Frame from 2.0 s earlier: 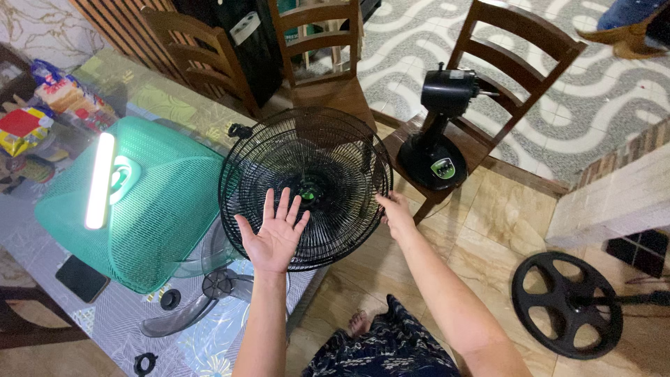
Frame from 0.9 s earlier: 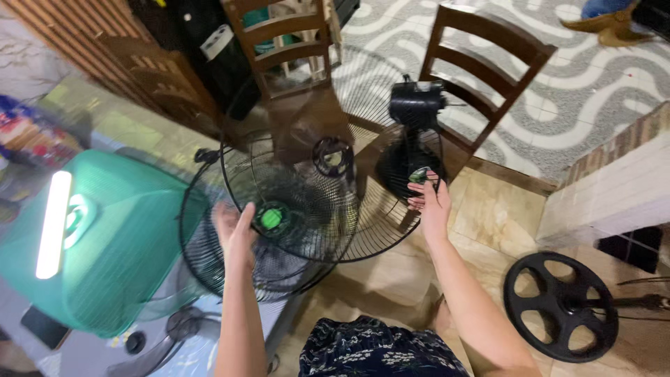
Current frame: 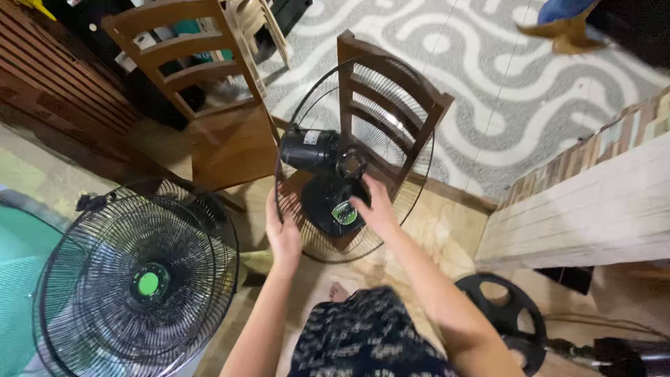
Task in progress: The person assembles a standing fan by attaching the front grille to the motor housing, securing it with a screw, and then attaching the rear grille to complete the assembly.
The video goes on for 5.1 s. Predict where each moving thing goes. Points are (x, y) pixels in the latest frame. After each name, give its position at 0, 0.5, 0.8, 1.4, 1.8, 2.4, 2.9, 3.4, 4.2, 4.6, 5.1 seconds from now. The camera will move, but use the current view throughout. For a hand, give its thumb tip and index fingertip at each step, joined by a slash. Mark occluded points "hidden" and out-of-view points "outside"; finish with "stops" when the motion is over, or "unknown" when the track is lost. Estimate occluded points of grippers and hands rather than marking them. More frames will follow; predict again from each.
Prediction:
black wire rear fan grille: (353, 162) (350, 179) (339, 192) (342, 198) (324, 197) (334, 203) (347, 197) (341, 178) (331, 173) stops
black fan motor with base: (322, 176) (322, 176) (322, 176) (322, 176) (300, 186) (315, 181) (319, 178) (322, 177) (309, 170) stops
left hand: (288, 206)/(281, 186) (292, 223)/(285, 197) (291, 243)/(283, 213) (305, 250)/(293, 216) (256, 182)/(256, 196) (295, 150)/(292, 157) (299, 153)/(298, 161) (301, 160)/(303, 164) (352, 217)/(347, 209) (346, 187)/(350, 184) (347, 187)/(350, 182)
right hand: (352, 200)/(365, 176) (355, 191)/(364, 173) (352, 194)/(356, 188) (359, 144)/(356, 131) (359, 133)/(348, 124) (366, 157)/(362, 144) (384, 142)/(382, 131) (380, 125)/(376, 114) (372, 106)/(370, 97) (365, 117)/(362, 106) (367, 123)/(361, 97)

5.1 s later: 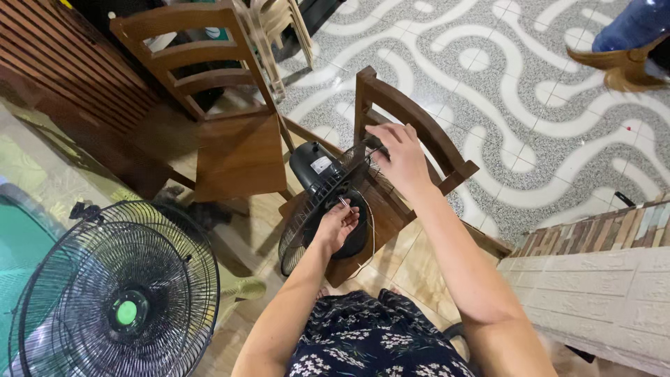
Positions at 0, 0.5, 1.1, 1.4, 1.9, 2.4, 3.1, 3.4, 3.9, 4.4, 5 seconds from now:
black wire rear fan grille: (329, 197) (319, 178) (319, 178) (319, 178) (319, 178) (319, 178) (319, 178) (319, 178) (319, 178) (319, 178) (310, 222)
black fan motor with base: (326, 194) (326, 194) (326, 194) (326, 194) (326, 194) (326, 194) (326, 194) (326, 194) (326, 194) (326, 194) (295, 210)
black plastic locking ring nut: hidden hidden hidden outside outside outside outside outside (249, 342) (314, 261) (308, 254)
left hand: (345, 207)/(349, 202) (350, 225)/(348, 212) (242, 346)/(266, 318) outside outside outside outside (108, 375)/(69, 372) (287, 291)/(291, 270) (244, 205)/(253, 196) (295, 199)/(302, 206)
right hand: (373, 156)/(370, 129) (341, 199)/(343, 190) (295, 247)/(316, 239) outside outside outside outside (121, 322)/(117, 315) (282, 302)/(289, 273) (316, 238)/(324, 239) (314, 231)/(319, 230)

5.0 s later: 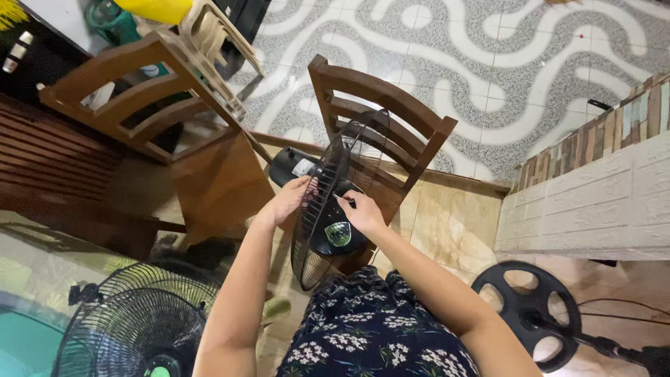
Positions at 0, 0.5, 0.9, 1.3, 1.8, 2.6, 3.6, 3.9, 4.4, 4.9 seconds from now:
black plastic locking ring nut: (349, 203) (344, 202) (346, 201) (357, 201) (342, 191) (339, 193) (337, 198) (336, 191) stops
left hand: (312, 179)/(319, 184) (296, 173)/(301, 181) (301, 172)/(307, 177) (305, 172)/(312, 176) (311, 170)/(318, 172) (315, 177)/(322, 181) stops
right hand: (340, 200)/(344, 199) (334, 205)/(340, 205) (334, 206)/(340, 204) (364, 195)/(363, 193) (332, 205)/(346, 189) (330, 205)/(342, 193) (341, 190)/(344, 193) (333, 199)/(344, 192) (344, 184)/(347, 190) (345, 185)/(341, 192)

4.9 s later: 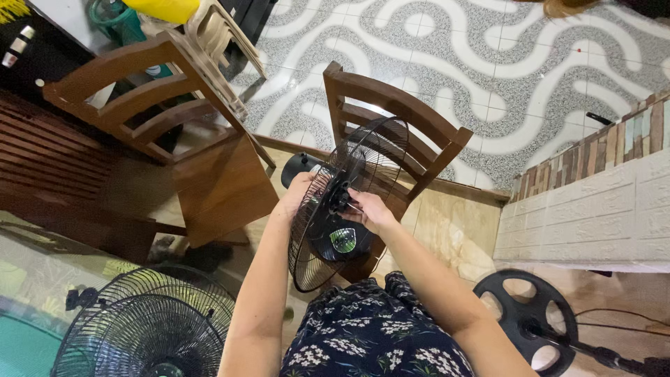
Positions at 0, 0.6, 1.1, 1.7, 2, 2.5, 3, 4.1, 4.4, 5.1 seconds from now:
black plastic locking ring nut: (344, 199) (345, 199) (348, 198) (354, 197) (366, 203) (359, 198) (354, 194) stops
right hand: (352, 191)/(347, 198) (351, 189)/(346, 197) (346, 193)/(351, 194) (360, 202)/(359, 191) (375, 201)/(365, 191) (358, 204)/(364, 196) (346, 201)/(356, 193) (347, 204)/(352, 184) stops

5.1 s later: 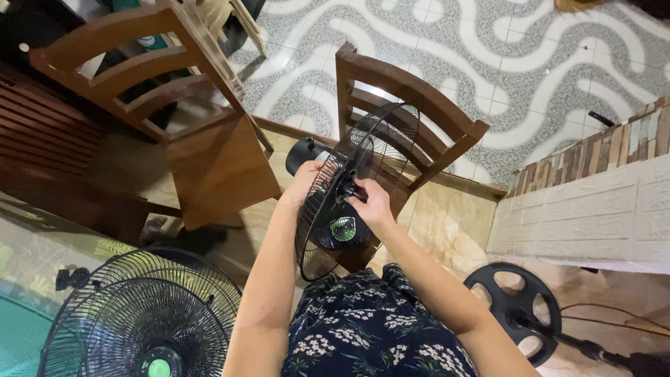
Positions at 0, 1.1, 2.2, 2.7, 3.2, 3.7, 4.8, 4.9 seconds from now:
black plastic locking ring nut: (356, 191) (350, 190) (359, 191) (401, 204) (363, 194) (350, 189) stops
right hand: (348, 198)/(355, 182) (349, 201)/(346, 186) (356, 201)/(361, 184) (418, 199)/(388, 190) (358, 206)/(367, 187) (340, 197)/(349, 183) stops

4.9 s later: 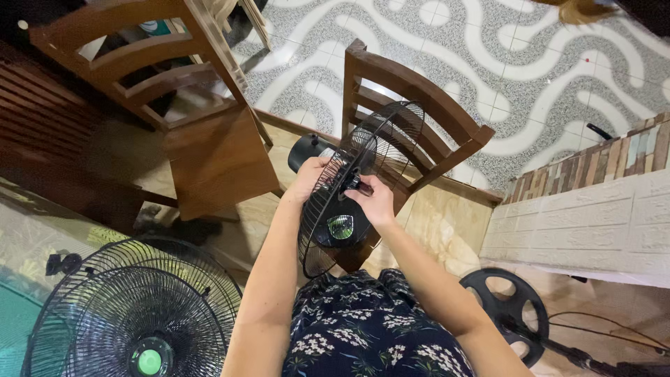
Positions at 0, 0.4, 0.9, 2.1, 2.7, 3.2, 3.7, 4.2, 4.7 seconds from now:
black wire rear fan grille: (352, 181) (353, 180) (352, 180) (351, 182) (350, 180) (350, 179) (351, 179) (350, 181) (337, 174)
black fan motor with base: (325, 182) (324, 180) (324, 181) (324, 183) (322, 181) (322, 180) (324, 180) (322, 178) (316, 168)
black plastic locking ring nut: (360, 185) (359, 183) (359, 185) (357, 190) (355, 185) (356, 187) (361, 182) (350, 189) (342, 175)
left hand: (339, 165)/(344, 169) (340, 164)/(345, 171) (338, 163)/(344, 169) (338, 165)/(344, 170) (338, 164)/(344, 171) (338, 162)/(345, 169) (339, 167)/(343, 173) (334, 163)/(339, 169) (308, 129)/(296, 116)
right hand: (348, 191)/(357, 181) (351, 190)/(358, 183) (346, 192)/(354, 181) (358, 182)/(355, 184) (349, 186)/(354, 183) (347, 195)/(355, 178) (348, 193)/(356, 178) (351, 186)/(355, 180) (338, 174)/(340, 169)

